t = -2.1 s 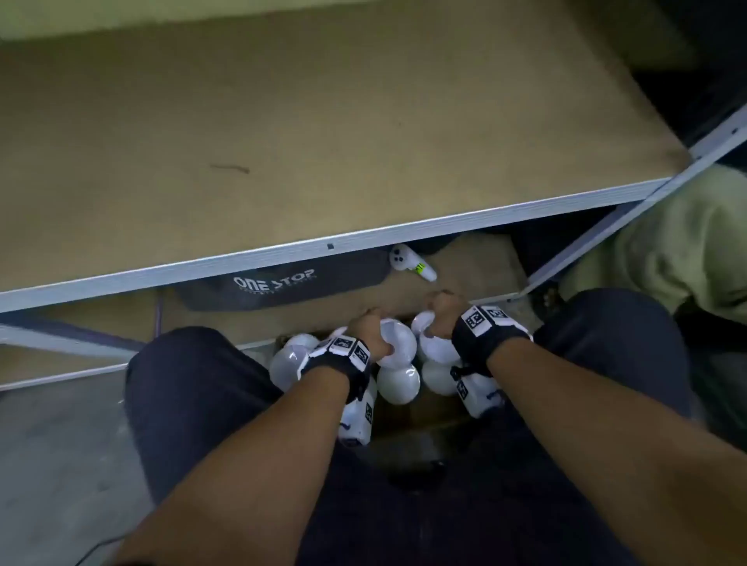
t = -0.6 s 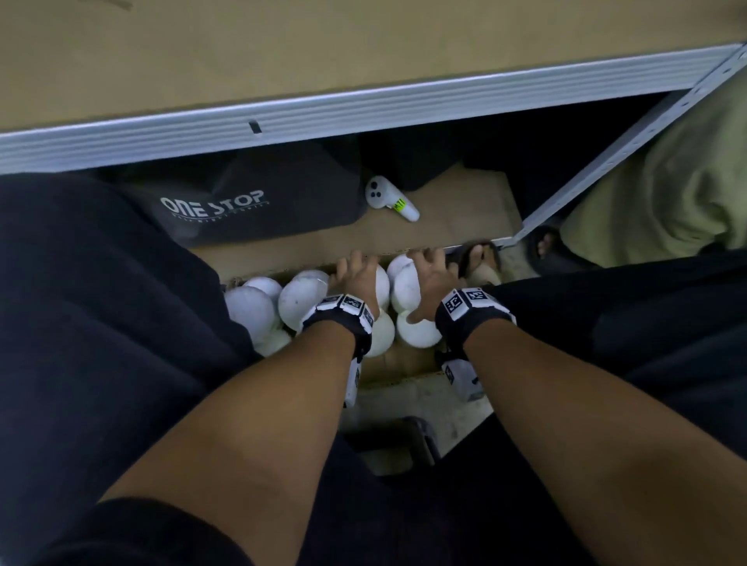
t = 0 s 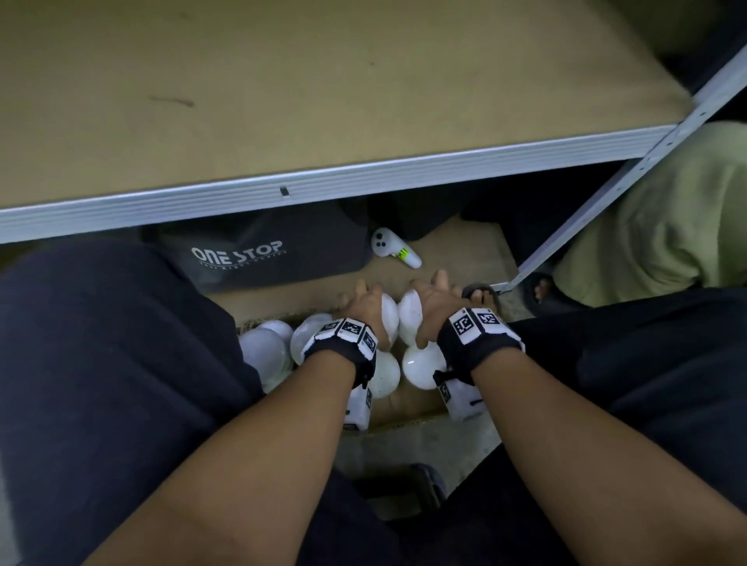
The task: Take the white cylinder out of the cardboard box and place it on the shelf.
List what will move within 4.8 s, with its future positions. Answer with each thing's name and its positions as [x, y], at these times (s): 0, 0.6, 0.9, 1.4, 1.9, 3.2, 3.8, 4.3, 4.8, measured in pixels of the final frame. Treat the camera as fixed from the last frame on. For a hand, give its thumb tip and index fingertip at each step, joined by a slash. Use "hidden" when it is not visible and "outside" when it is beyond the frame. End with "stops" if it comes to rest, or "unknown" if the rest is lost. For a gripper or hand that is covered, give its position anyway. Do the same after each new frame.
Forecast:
white cylinder: [388, 317] [406, 247] [409, 165] [352, 91] [353, 81] outside outside outside outside
white cylinder: [411, 315] [461, 237] [493, 162] [437, 94] [431, 96] [432, 18] outside outside outside
left hand: [382, 351]/[380, 300] [410, 283]/[413, 196] [430, 194]/[426, 62] [375, 90]/outside [372, 83]/outside outside outside outside outside
right hand: [431, 346]/[417, 298] [477, 281]/[448, 187] [509, 196]/[494, 48] [419, 95]/outside [411, 86]/[421, 9] outside outside outside outside

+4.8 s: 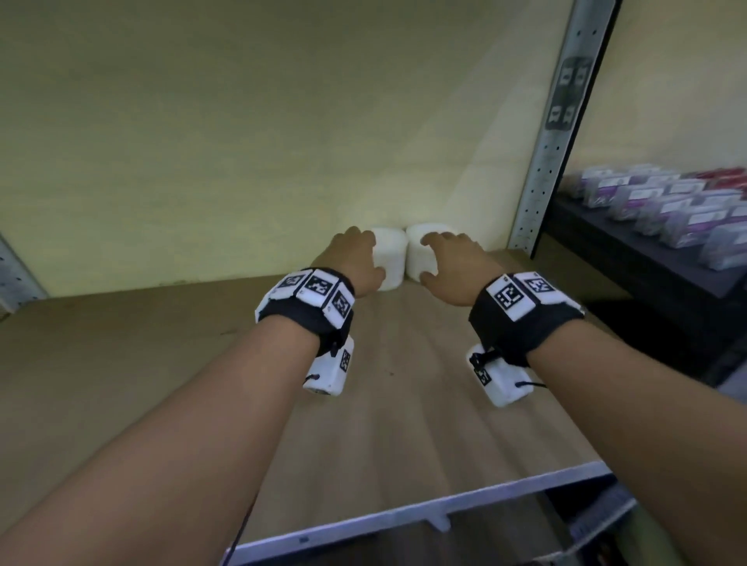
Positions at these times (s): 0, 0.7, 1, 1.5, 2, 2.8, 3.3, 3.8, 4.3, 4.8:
white cylinder: outside outside outside outside outside outside outside [250, 455] [260, 447] [257, 459]
white cylinder: outside outside outside outside outside outside outside [330, 469] [333, 455] [333, 462]
left hand: [381, 266]/[370, 239] [317, 501]/[311, 449] outside outside outside outside outside outside/[209, 431] [263, 531]/[224, 426] [175, 540]/[224, 495]
right hand: [422, 273]/[426, 240] [384, 496]/[384, 434] outside outside outside outside outside outside/[299, 445] [295, 535]/[307, 423] [347, 507]/[321, 489]

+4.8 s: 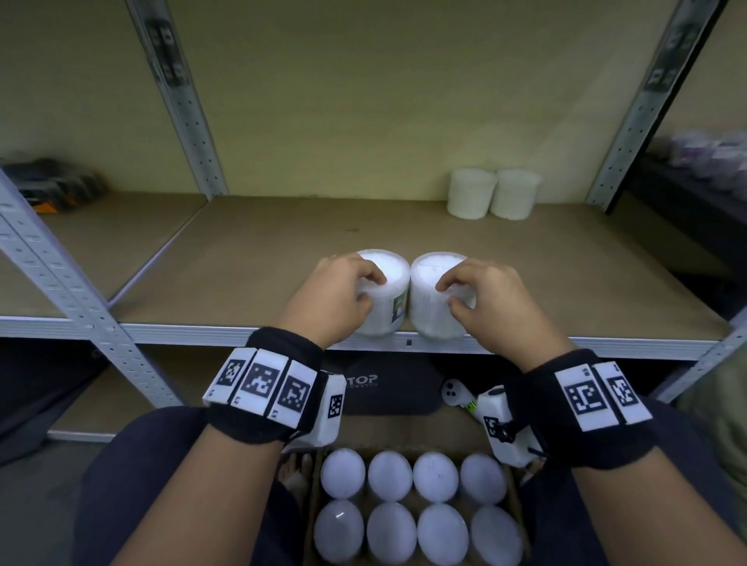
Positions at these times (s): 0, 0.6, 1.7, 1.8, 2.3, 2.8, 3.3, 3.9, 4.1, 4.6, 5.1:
white cylinder: [384, 291] [390, 253] [399, 196] [402, 195] [406, 192] [394, 192] stops
white cylinder: [437, 293] [433, 253] [429, 196] [430, 194] [434, 193] [440, 194] stops
white cylinder: [442, 533] [442, 533] [442, 533] [442, 533] [442, 533] [442, 533] [442, 533] [442, 533] [442, 533] [458, 547] [462, 542]
white cylinder: [496, 536] [496, 536] [496, 536] [496, 536] [496, 536] [496, 536] [496, 536] [496, 536] [496, 536] [484, 530] [487, 522]
left hand: [363, 290]/[386, 278] [382, 248]/[387, 236] [381, 185]/[395, 178] [383, 185]/[397, 175] [392, 190]/[404, 171] [433, 220]/[432, 200] [488, 358]/[485, 344] [475, 486]/[471, 463] [466, 524]/[465, 488] outside/[462, 513] [467, 563]/[465, 501]
right hand: [453, 297]/[437, 290] [447, 250]/[435, 244] [440, 185]/[435, 185] [441, 183]/[436, 183] [445, 184]/[439, 177] [470, 228]/[468, 211] [535, 369]/[531, 363] [505, 493]/[510, 470] [499, 530]/[501, 495] [490, 546]/[486, 501] [482, 549]/[491, 500]

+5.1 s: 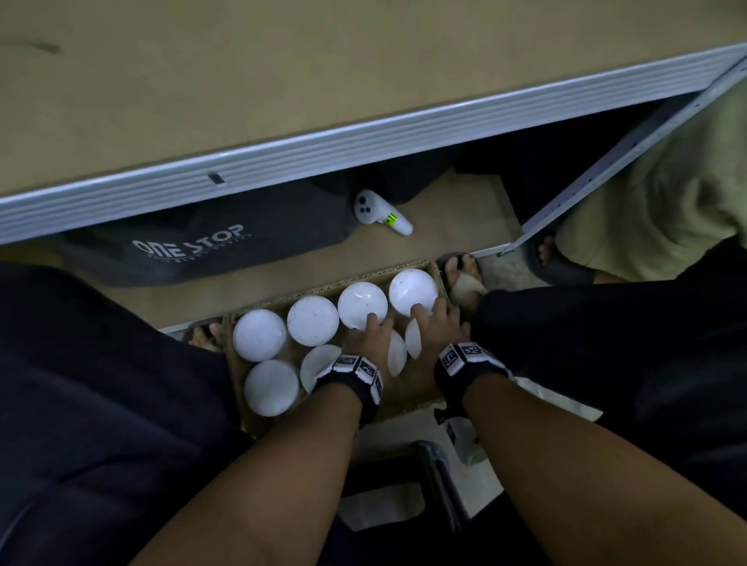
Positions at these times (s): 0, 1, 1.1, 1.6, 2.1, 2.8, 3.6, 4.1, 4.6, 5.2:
white cylinder: [394, 352] [390, 260] [370, 233] outside outside outside outside outside outside outside
white cylinder: [414, 338] [508, 270] [520, 245] outside outside outside outside outside outside outside
left hand: [397, 380]/[392, 324] [403, 307]/[386, 160] [389, 278]/[367, 100] outside [62, 33]/outside outside outside outside outside outside
right hand: [410, 364]/[417, 317] [455, 296]/[483, 172] [454, 271]/[487, 132] outside outside outside outside outside outside outside

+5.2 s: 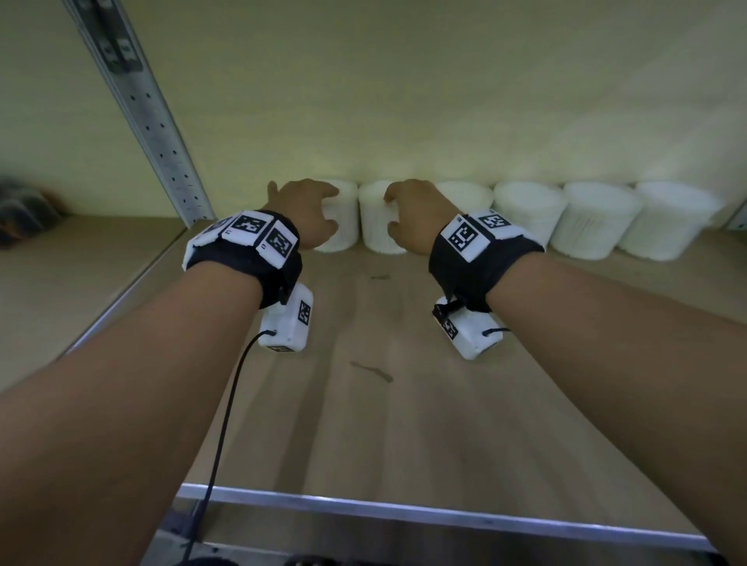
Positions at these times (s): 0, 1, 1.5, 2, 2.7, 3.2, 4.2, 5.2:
white cylinder: outside outside outside outside outside outside outside [526, 529]
white cylinder: outside outside outside outside outside outside outside [660, 522]
left hand: [333, 219]/[332, 184] outside outside outside outside outside outside/[476, 563] [573, 545]/[538, 453]
right hand: [401, 217]/[394, 200] outside outside outside outside outside outside [638, 547]/[634, 448]

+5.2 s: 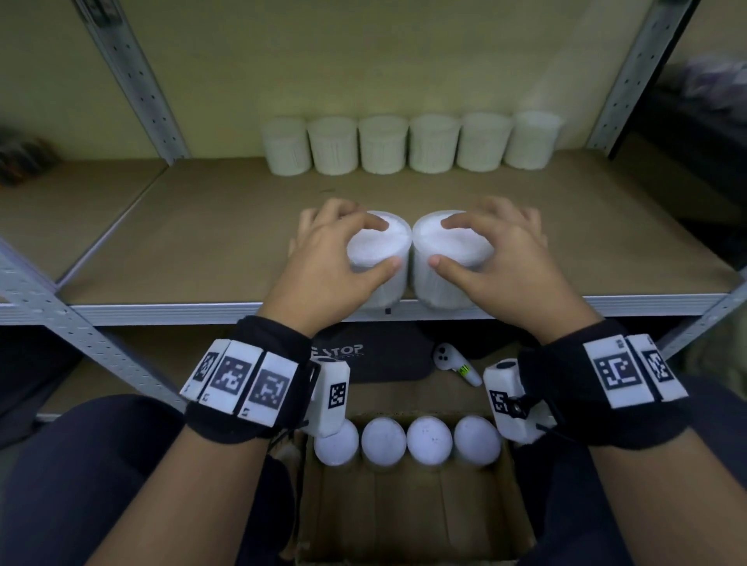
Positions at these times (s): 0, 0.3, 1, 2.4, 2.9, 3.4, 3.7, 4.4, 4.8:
white cylinder: [379, 257] [383, 258] [456, 222] [513, 163] [514, 160] [499, 176] [499, 176] [499, 176] hidden
white cylinder: [449, 257] [441, 258] [504, 227] [545, 163] [546, 159] [558, 175] [558, 175] [558, 175] hidden
left hand: [400, 258]/[389, 228] [375, 253]/[379, 242] [435, 214]/[454, 202] [495, 150]/[511, 144] [512, 154]/[517, 137] [517, 235]/[509, 219] [514, 325]/[507, 310] [444, 442]/[444, 412] [440, 454]/[442, 426]
right hand: [431, 260]/[440, 226] [448, 256]/[441, 245] [511, 218]/[506, 214] [566, 153]/[556, 154] [559, 154]/[559, 139] [564, 243]/[565, 228] [549, 331]/[547, 322] [484, 442]/[489, 421] [473, 453]/[472, 421]

